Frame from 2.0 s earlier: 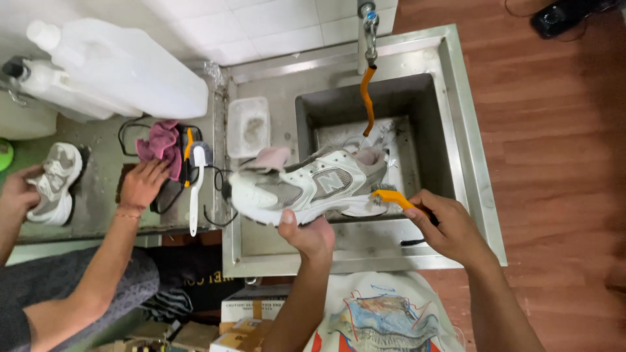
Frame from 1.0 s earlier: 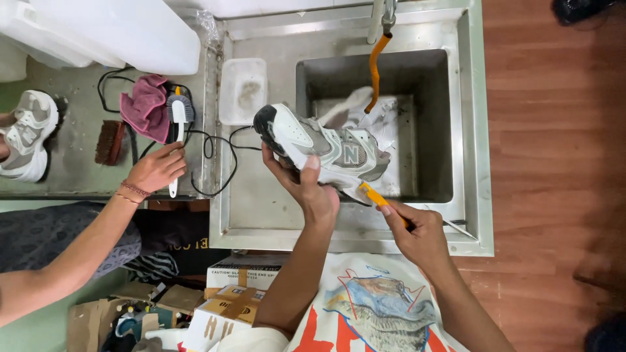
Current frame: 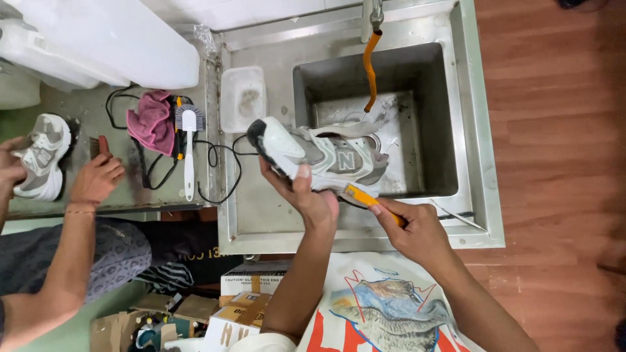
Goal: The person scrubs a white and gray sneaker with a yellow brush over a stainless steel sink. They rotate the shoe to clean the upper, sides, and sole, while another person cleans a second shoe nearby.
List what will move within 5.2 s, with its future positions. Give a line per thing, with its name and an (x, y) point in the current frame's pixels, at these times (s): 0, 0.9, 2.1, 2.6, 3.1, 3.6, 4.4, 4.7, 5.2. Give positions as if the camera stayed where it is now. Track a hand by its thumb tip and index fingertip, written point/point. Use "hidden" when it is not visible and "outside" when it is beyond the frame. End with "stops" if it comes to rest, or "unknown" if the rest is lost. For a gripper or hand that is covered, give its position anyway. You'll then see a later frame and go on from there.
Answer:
white and gray sneaker: (319, 158) (311, 167) (316, 163) (294, 140) (303, 139) (303, 144) (334, 136) (378, 178) (378, 172)
yellow brush with black grip: (372, 203) (366, 207) (412, 175) (400, 183) (374, 213) (384, 217) (427, 222) (388, 240) (387, 204)
left hand: (302, 166)/(261, 150) (281, 168)/(250, 155) (309, 165)/(288, 154) (297, 156)/(266, 138) (306, 166)/(282, 133) (293, 155)/(282, 133) (311, 162)/(300, 126) (364, 187)/(363, 146) (361, 188)/(362, 151)
right hand: (381, 209)/(371, 202) (372, 209)/(361, 200) (389, 198)/(393, 177) (397, 195)/(384, 200) (376, 218)/(370, 207) (383, 217)/(373, 214) (426, 224)/(418, 214) (367, 255)/(381, 244) (360, 226)/(378, 219)

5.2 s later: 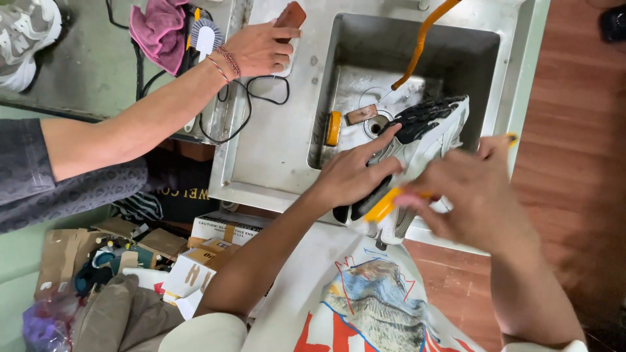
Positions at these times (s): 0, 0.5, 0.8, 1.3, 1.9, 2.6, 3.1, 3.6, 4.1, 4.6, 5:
white and gray sneaker: (416, 152) (411, 153) (409, 153) (409, 160) (411, 164) (414, 159) (404, 164) (407, 164) (395, 188) (398, 192) (395, 184)
yellow brush with black grip: (425, 188) (421, 192) (407, 204) (421, 202) (429, 187) (416, 188) (419, 178) (419, 190) (452, 151) (517, 110) (501, 97)
left hand: (397, 164)/(400, 125) (390, 154)/(396, 120) (389, 153)/(397, 117) (391, 157)/(398, 126) (393, 158)/(403, 126) (383, 155)/(402, 129) (385, 156)/(400, 131) (385, 154)/(398, 130) (376, 161)/(394, 139) (374, 171)/(390, 149) (366, 161)/(387, 143)
right hand: (390, 204)/(409, 201) (387, 202)/(413, 203) (386, 214)/(402, 211) (402, 205)/(415, 205) (405, 197)/(419, 193) (391, 193)/(407, 191) (388, 192)/(399, 190) (395, 194)/(409, 191) (428, 142)/(443, 149) (490, 102)/(502, 109) (454, 125)/(465, 93)

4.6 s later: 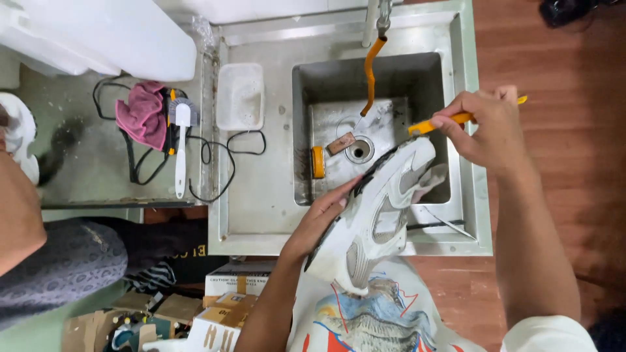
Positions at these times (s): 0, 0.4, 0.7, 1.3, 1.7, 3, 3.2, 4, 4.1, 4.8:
white and gray sneaker: (375, 213) (369, 206) (368, 206) (373, 216) (371, 220) (361, 206) (366, 202) (317, 229) (316, 229) (300, 238)
yellow brush with black grip: (458, 118) (438, 111) (416, 142) (442, 137) (432, 149) (411, 145) (408, 164) (362, 209) (358, 215) (335, 220)
left hand: (347, 199)/(359, 175) (335, 192)/(356, 170) (380, 209)/(360, 153) (390, 213)/(366, 149) (392, 215)/(367, 155) (360, 242)/(352, 169) (365, 233)/(354, 173) (313, 246)/(299, 211) (313, 243)/(299, 212) (299, 246)/(289, 221)
right hand: (433, 116)/(445, 120) (404, 144)/(410, 113) (385, 171)/(395, 133) (413, 146)/(425, 146) (389, 168)/(410, 169) (400, 174)/(395, 149) (371, 205)/(374, 160) (367, 204)/(359, 202) (357, 214)/(354, 210) (319, 221)/(323, 218)

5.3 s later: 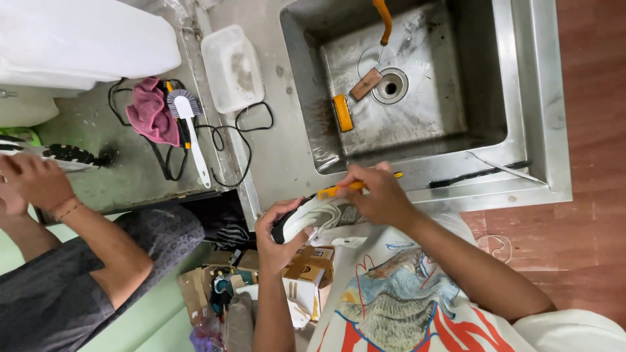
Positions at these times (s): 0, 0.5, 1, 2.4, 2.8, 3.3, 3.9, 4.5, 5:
white and gray sneaker: (315, 219) (302, 207) (322, 114) (357, 129) (357, 132) (354, 132) (354, 129) stops
yellow brush with black grip: (354, 186) (382, 149) (374, 129) (394, 188) (412, 146) (414, 142) (402, 183) (400, 154) (402, 145)
left hand: (314, 223)/(299, 201) (238, 188)/(240, 158) (222, 184)/(252, 110) (348, 182)/(327, 148) (344, 181)/(327, 145) (344, 175)/(327, 140) (345, 170)/(329, 141) (347, 168)/(335, 143) (347, 173)/(340, 143)
right hand: (338, 187)/(343, 179) (385, 164)/(382, 156) (344, 176)/(340, 143) (375, 163)/(406, 180) (382, 140)/(415, 157) (381, 142)/(412, 154) (374, 165)/(406, 177) (371, 142)/(399, 153) (379, 131)/(405, 143)

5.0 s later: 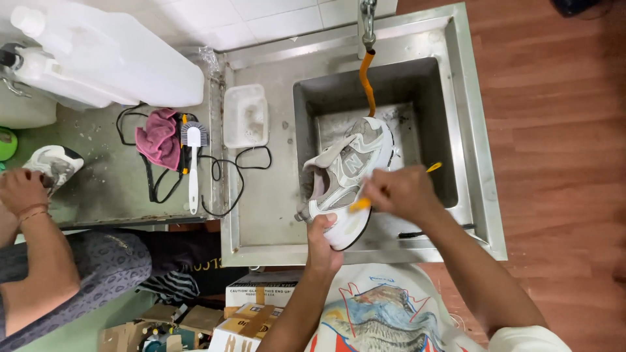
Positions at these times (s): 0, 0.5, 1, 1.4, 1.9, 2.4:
white and gray sneaker: (349, 178) (326, 176) (305, 171) (325, 162) (338, 183) (351, 181)
yellow brush with black grip: (386, 191) (395, 197) (363, 232) stops
orange faucet hose: (368, 87) (368, 87) (368, 87) (368, 87) (370, 112) (381, 128)
left hand: (337, 213)/(331, 190) (308, 214)/(311, 194) (285, 229)/(289, 196) (325, 185)/(313, 188) (346, 186)/(330, 192) (361, 192)/(345, 197)
right hand: (368, 180)/(387, 192) (387, 175)/(400, 195) (361, 240)/(358, 237) (379, 153)/(389, 135) (382, 143)/(380, 137) (381, 178)/(382, 180)

